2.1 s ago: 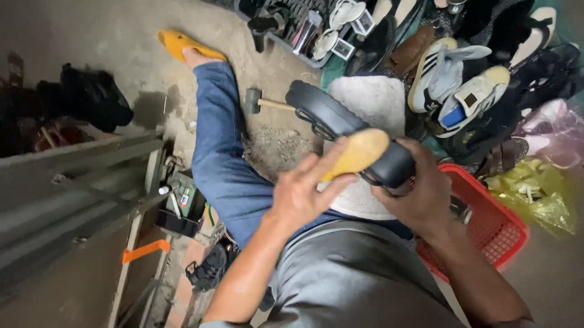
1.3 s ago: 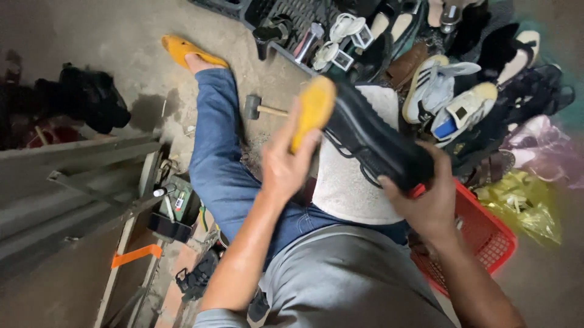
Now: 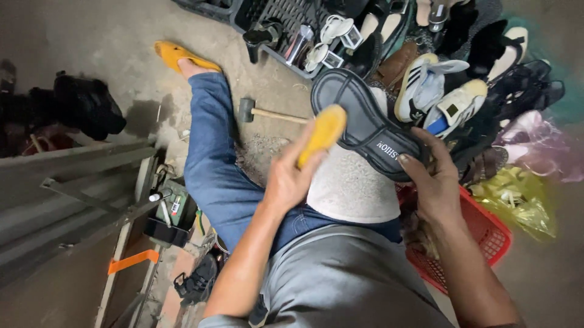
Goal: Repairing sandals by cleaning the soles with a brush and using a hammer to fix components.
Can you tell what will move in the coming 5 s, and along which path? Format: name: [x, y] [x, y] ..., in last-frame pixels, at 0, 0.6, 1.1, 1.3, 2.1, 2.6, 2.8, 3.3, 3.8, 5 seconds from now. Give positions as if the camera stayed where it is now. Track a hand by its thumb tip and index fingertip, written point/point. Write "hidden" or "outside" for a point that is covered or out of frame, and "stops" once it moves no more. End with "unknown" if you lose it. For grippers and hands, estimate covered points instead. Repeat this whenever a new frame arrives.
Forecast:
yellow wooden shoe brush: [322, 134] [344, 154] [327, 120] [320, 107] [319, 160] [284, 157] [281, 156] [287, 146] [304, 163] [335, 156]
black FASHION sandal: [368, 126] [366, 122] [377, 135] [380, 136] [362, 167] [346, 161] [328, 154] [338, 153] [330, 123] [367, 138]
left hand: [326, 155]/[313, 122] [341, 176]/[334, 144] [326, 143]/[316, 106] [318, 130]/[308, 99] [316, 178]/[305, 146] [289, 176]/[272, 140] [289, 176]/[269, 142] [289, 167]/[277, 137] [308, 195]/[278, 147] [334, 186]/[309, 147]
right hand: [402, 154]/[417, 128] [407, 154]/[417, 128] [418, 166]/[419, 135] [423, 165]/[422, 137] [387, 208]/[403, 172] [344, 194]/[359, 127] [320, 164]/[319, 129] [334, 166]/[341, 132] [348, 155]/[365, 115] [387, 170]/[422, 133]

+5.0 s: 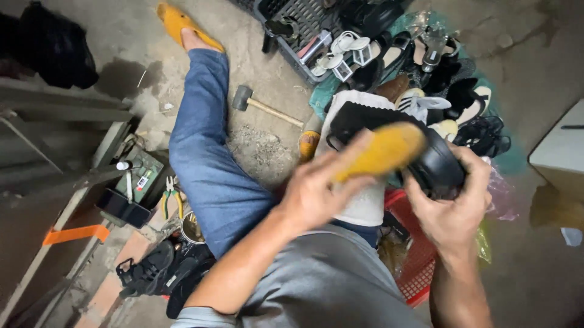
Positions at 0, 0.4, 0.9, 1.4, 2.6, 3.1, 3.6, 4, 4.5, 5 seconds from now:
yellow wooden shoe brush: [381, 151] [336, 132] [356, 153] [335, 124] [340, 135] [387, 174] [374, 155] [390, 176] [394, 179] [394, 193]
black FASHION sandal: [401, 144] [405, 155] [403, 165] [389, 157] [383, 155] [369, 144] [370, 142] [365, 134] [365, 131] [364, 142]
left hand: [368, 181]/[362, 137] [335, 153]/[329, 122] [348, 175]/[349, 138] [332, 143]/[326, 110] [339, 157]/[332, 121] [374, 195]/[382, 160] [367, 174]/[369, 144] [378, 193]/[382, 165] [383, 197]/[386, 173] [381, 208]/[388, 187]
right hand: [412, 176]/[458, 146] [422, 189]/[460, 159] [415, 210]/[437, 168] [426, 182]/[414, 173] [432, 177]/[407, 166] [432, 179]/[406, 163] [422, 170]/[397, 156] [419, 167]/[395, 161] [423, 170]/[396, 166] [425, 164]/[394, 163]

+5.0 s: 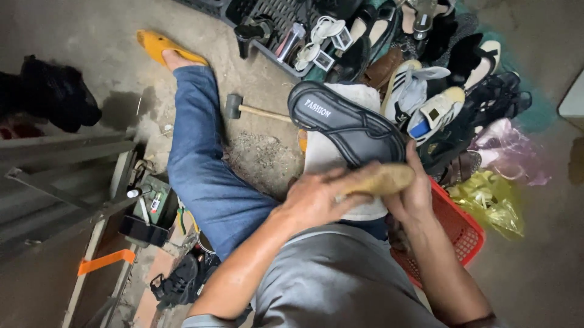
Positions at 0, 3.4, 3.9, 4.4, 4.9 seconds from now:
yellow wooden shoe brush: [379, 181] [200, 182] [209, 161] [220, 248] [216, 245]
black FASHION sandal: hidden outside [306, 23] [284, 57] [250, 50]
left hand: [367, 199]/[372, 177] [200, 34]/[189, 25] [221, 175]/[201, 166] [217, 255]/[224, 251] [209, 252]/[209, 254]
right hand: [416, 142]/[383, 146] outside/[349, 3] unknown

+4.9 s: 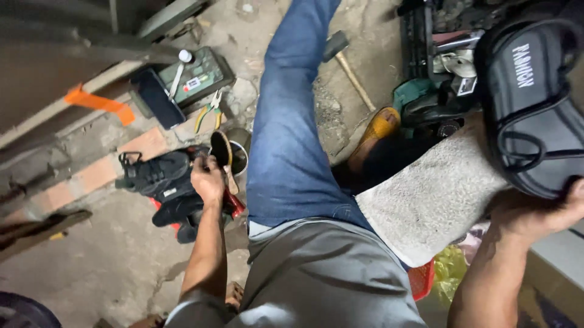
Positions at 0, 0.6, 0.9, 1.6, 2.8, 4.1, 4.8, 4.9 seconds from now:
black FASHION sandal: [534, 109] [492, 131] [484, 153] [524, 131] [527, 246] [493, 260] [485, 260] [479, 253]
rubber mallet with wooden handle: [342, 60] [342, 60] [349, 60] [371, 41] [428, 190] [417, 184] [436, 183] [439, 176]
left hand: [213, 159]/[209, 158] [366, 71]/[364, 72] [359, 69]/[352, 69] [376, 46]/[375, 54] [440, 222]/[437, 227] [425, 209]/[422, 211] [445, 203]/[452, 199] [449, 201]/[444, 202]
right hand: [581, 186]/[569, 151] [534, 176]/[549, 158] [520, 194]/[547, 182] [575, 182]/[583, 164] [581, 246]/outside [513, 253]/[556, 212] [492, 264]/[534, 217] [481, 259]/[524, 219]

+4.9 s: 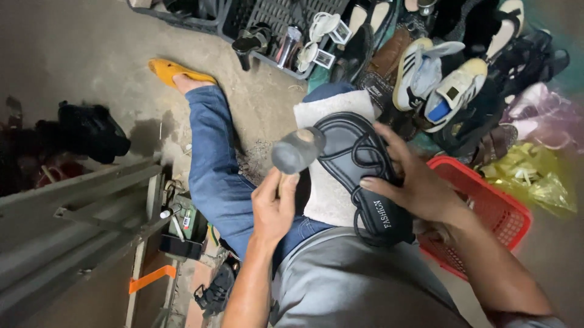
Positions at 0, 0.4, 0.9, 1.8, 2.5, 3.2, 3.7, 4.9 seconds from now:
black FASHION sandal: [362, 177] [369, 172] [370, 178] [376, 136] [359, 113] [359, 122] [357, 125] [352, 162]
rubber mallet with wooden handle: [295, 160] [287, 157] [296, 162] [293, 177] [314, 191] [278, 181] [302, 171] [295, 181]
left hand: [291, 177]/[296, 178] [283, 176]/[292, 171] [293, 179]/[288, 161] [298, 196]/[286, 176] [312, 208]/[304, 185] [285, 198]/[288, 213] [297, 191]/[298, 176] [292, 192]/[297, 190]
right hand: [354, 184]/[368, 118] [358, 172]/[352, 122] [366, 150]/[349, 119] [384, 163]/[388, 160] [342, 133]/[380, 97] [358, 146]/[369, 103] [359, 142]/[366, 97] [350, 157]/[362, 107]

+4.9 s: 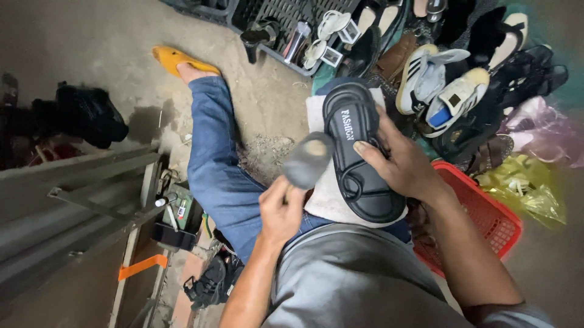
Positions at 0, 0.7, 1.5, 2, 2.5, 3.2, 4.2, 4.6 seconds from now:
black FASHION sandal: [361, 153] [369, 157] [368, 148] [413, 131] [392, 115] [367, 118] [359, 162] [352, 157]
rubber mallet with wooden handle: [304, 169] [258, 151] [290, 147] [312, 161] [317, 165] [307, 164] [310, 148] [292, 134]
left hand: [299, 180]/[305, 179] [278, 163]/[280, 184] [291, 168]/[293, 162] [310, 180]/[311, 172] [309, 182]/[308, 165] [300, 185]/[303, 181] [300, 164]/[295, 184] [292, 149]/[293, 165]
right hand: [359, 148]/[373, 100] [362, 155]/[365, 113] [382, 156]/[375, 111] [469, 129]/[482, 108] [421, 96]/[440, 67] [376, 85]/[378, 53] [344, 123]/[342, 91] [348, 123]/[344, 89]

